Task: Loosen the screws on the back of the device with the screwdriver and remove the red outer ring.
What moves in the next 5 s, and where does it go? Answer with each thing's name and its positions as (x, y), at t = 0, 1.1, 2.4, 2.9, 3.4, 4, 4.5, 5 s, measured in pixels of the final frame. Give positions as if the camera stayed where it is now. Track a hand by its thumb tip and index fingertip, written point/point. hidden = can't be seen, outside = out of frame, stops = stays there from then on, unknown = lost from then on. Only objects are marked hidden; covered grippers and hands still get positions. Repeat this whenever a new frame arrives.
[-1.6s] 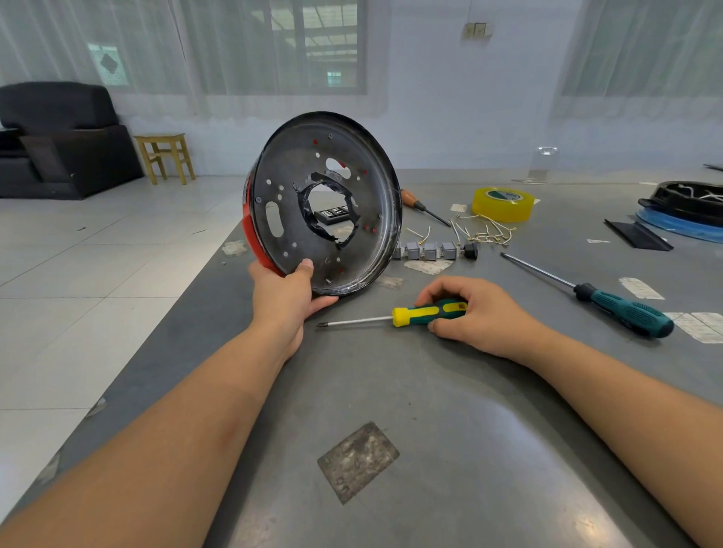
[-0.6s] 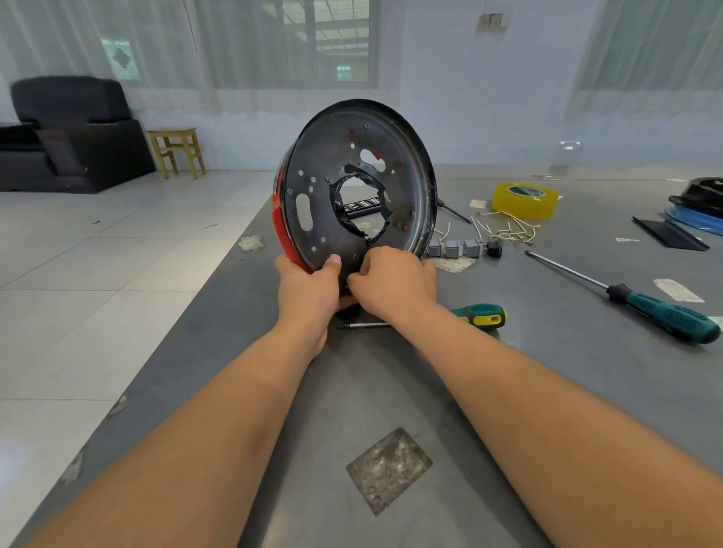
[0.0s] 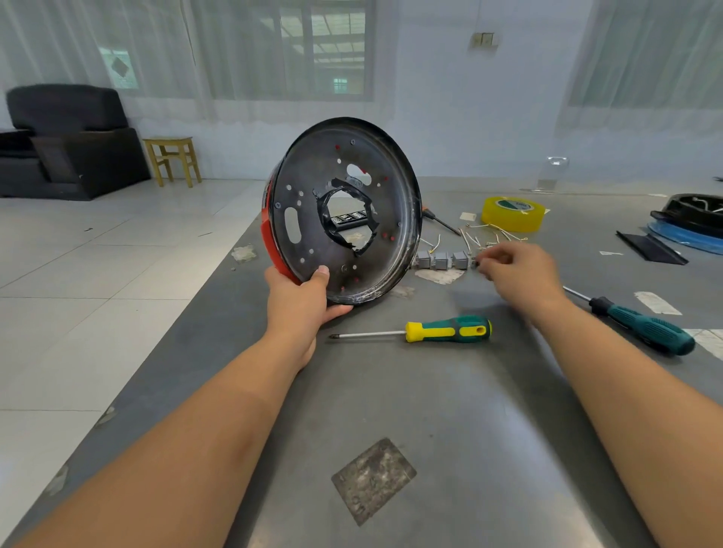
round black metal device with red outer ring: (343, 212) (345, 214) (346, 211) (347, 209) (324, 207) (325, 212) (322, 211) (330, 208)
yellow and green screwdriver: (416, 331) (416, 331) (416, 331) (416, 331) (416, 331) (408, 331) (419, 302) (415, 311)
small silver screw: (476, 261) (501, 273) stops
left hand: (322, 269)/(302, 263) (324, 270)/(302, 260) (332, 264)/(333, 265) (336, 249)/(345, 261) (332, 272)/(335, 268) (332, 280)/(333, 277) (326, 287)/(315, 278) (329, 286)/(312, 272)
right hand: (483, 265)/(476, 262) (514, 273)/(504, 266) (379, 269)/(374, 267) (381, 280)/(375, 264) (396, 247)/(399, 272) (432, 335)/(426, 322) (439, 315)/(432, 302) (435, 320)/(427, 309)

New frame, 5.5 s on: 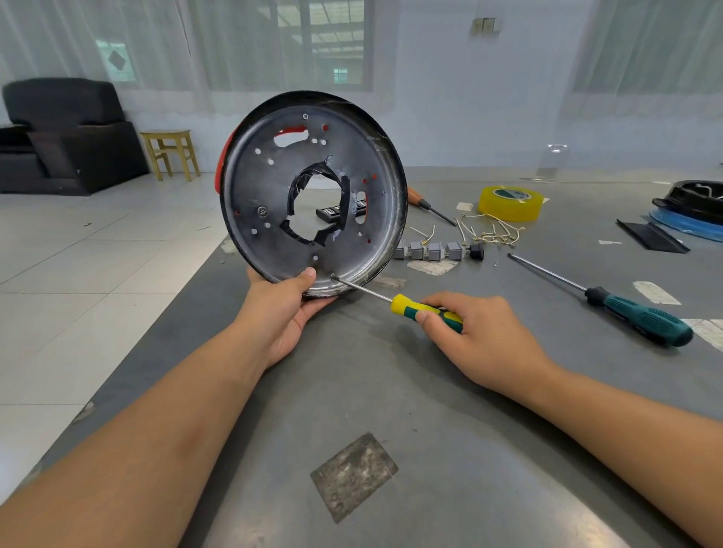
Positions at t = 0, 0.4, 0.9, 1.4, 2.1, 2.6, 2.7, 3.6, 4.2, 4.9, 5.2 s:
round black metal device with red outer ring: (314, 197) (320, 194) (328, 202) (329, 206) stops
yellow and green screwdriver: (400, 304) (392, 307) (392, 304) (389, 299) (396, 288) (396, 287) (393, 285) (400, 288) (395, 292) (401, 287) (395, 287)
small silver screw: (333, 277) (333, 276) (336, 283) (335, 288) (330, 288) (332, 288) (331, 289) (329, 288) (334, 293) (324, 292) (325, 295)
right hand: (423, 311)/(416, 307) (414, 306)/(413, 331) (410, 297)/(419, 333) (427, 319)/(414, 294) (461, 240)/(436, 273) (437, 259)/(447, 287) (429, 269)/(444, 282) (447, 256)/(435, 278) (429, 315)/(429, 288) (455, 256)/(446, 279) (435, 295)/(442, 269)

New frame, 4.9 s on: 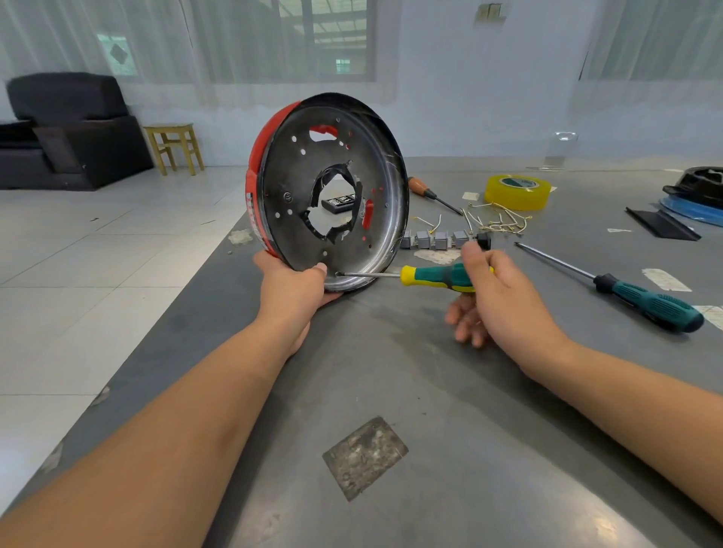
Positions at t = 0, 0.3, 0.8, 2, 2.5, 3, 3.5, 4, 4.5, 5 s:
yellow and green screwdriver: (409, 275) (403, 274) (401, 275) (407, 271) (409, 272) (405, 272) (405, 274) (407, 278) (415, 280) (426, 278)
right hand: (464, 242)/(454, 266) (444, 282)/(450, 255) (445, 287)/(452, 248) (456, 273)/(462, 244) (459, 268)/(458, 239) (453, 259)/(445, 242) (444, 279)/(460, 241) (446, 266)/(455, 256) (445, 288)/(443, 269) (459, 292)/(450, 270)

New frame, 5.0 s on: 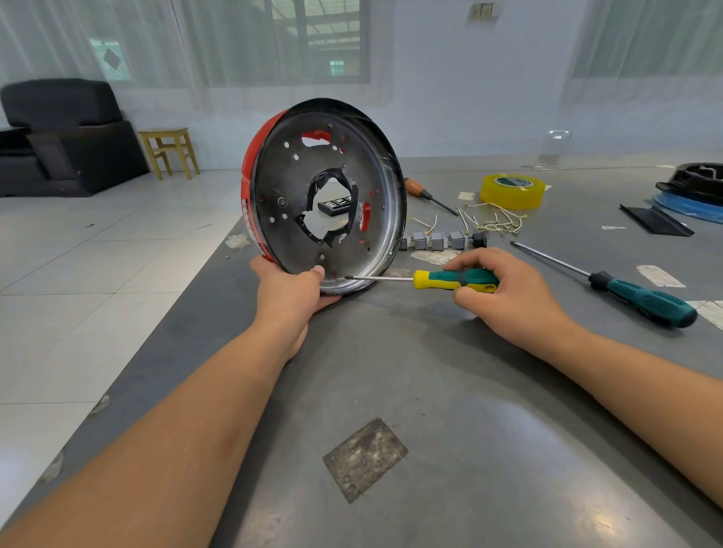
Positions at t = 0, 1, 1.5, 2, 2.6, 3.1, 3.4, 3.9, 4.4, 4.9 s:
round black metal device with red outer ring: (327, 198) (320, 198) (318, 196) (298, 191) (298, 190) (309, 191) (312, 191) (321, 192) (354, 203) (330, 172)
yellow and green screwdriver: (423, 279) (435, 291) (433, 310) (421, 309) stops
small silver screw: (337, 277) (355, 291) (354, 299) (354, 299) (440, 267) (509, 242) (502, 250) stops
left hand: (318, 268)/(292, 259) (316, 270)/(288, 257) (316, 268)/(288, 256) (305, 264)/(277, 256) (306, 264)/(276, 255) (309, 262)/(281, 251) (310, 262)/(282, 251) (306, 247)/(287, 247) (274, 213)/(311, 240) (331, 245)/(314, 245)
right hand: (455, 293)/(446, 271) (472, 292)/(459, 282) (476, 320)/(457, 301) (362, 283)/(377, 296) (367, 283)/(373, 285) (516, 240)/(513, 243) (509, 241)/(504, 245) (515, 226)/(512, 230) (435, 206)/(427, 223) (380, 244)/(377, 230)

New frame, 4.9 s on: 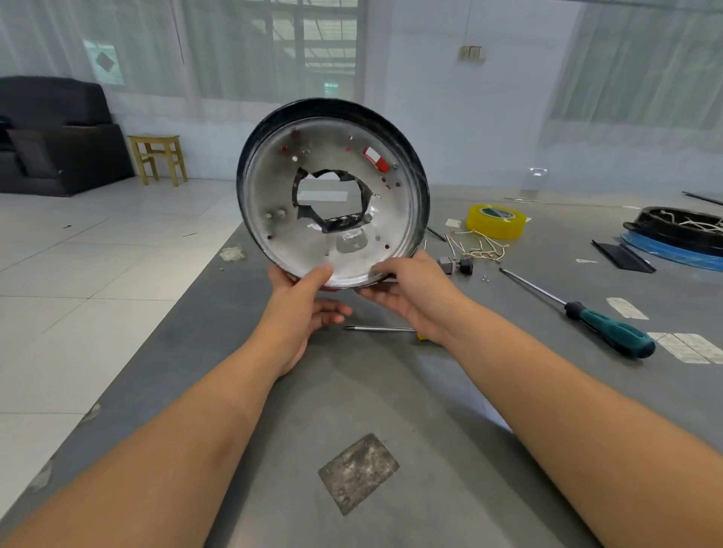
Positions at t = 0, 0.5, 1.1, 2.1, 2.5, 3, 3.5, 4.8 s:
round black metal device with red outer ring: (333, 195) (331, 204) (324, 207) (313, 213) (323, 212) (329, 211) (326, 211) (331, 219)
yellow and green screwdriver: (421, 332) (421, 332) (421, 332) (425, 322) (420, 313) (419, 315) (420, 315) (401, 306)
left hand: (330, 264)/(312, 263) (324, 261)/(325, 262) (325, 274)/(324, 271) (313, 280)/(310, 275) (316, 281)/(310, 271) (318, 282)/(309, 271) (318, 283)/(310, 270) (310, 281)/(296, 264)
right hand: (376, 265)/(374, 252) (373, 274)/(363, 261) (361, 266)/(354, 264) (433, 332)/(431, 325) (427, 321)/(425, 315) (425, 323)/(422, 314) (425, 323)/(423, 314) (421, 330)/(406, 304)

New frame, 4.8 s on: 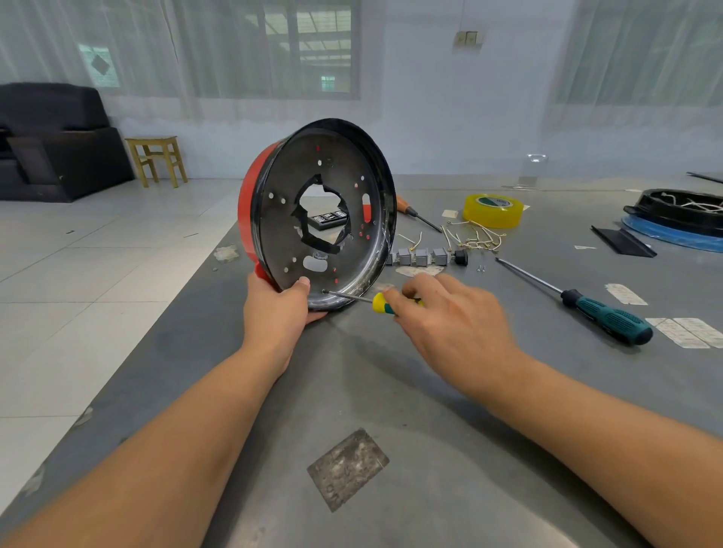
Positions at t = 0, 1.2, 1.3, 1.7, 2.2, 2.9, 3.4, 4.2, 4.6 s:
yellow and green screwdriver: (382, 302) (388, 293) (385, 291) (389, 296) (389, 294) (390, 297) (390, 296) (395, 298) (397, 300)
right hand: (413, 324)/(396, 298) (430, 277)/(431, 266) (423, 294)/(429, 275) (429, 291)/(436, 282) (430, 289)/(437, 267) (442, 279)/(437, 271) (432, 303)/(432, 262) (433, 287)/(440, 269) (429, 297)/(433, 268)

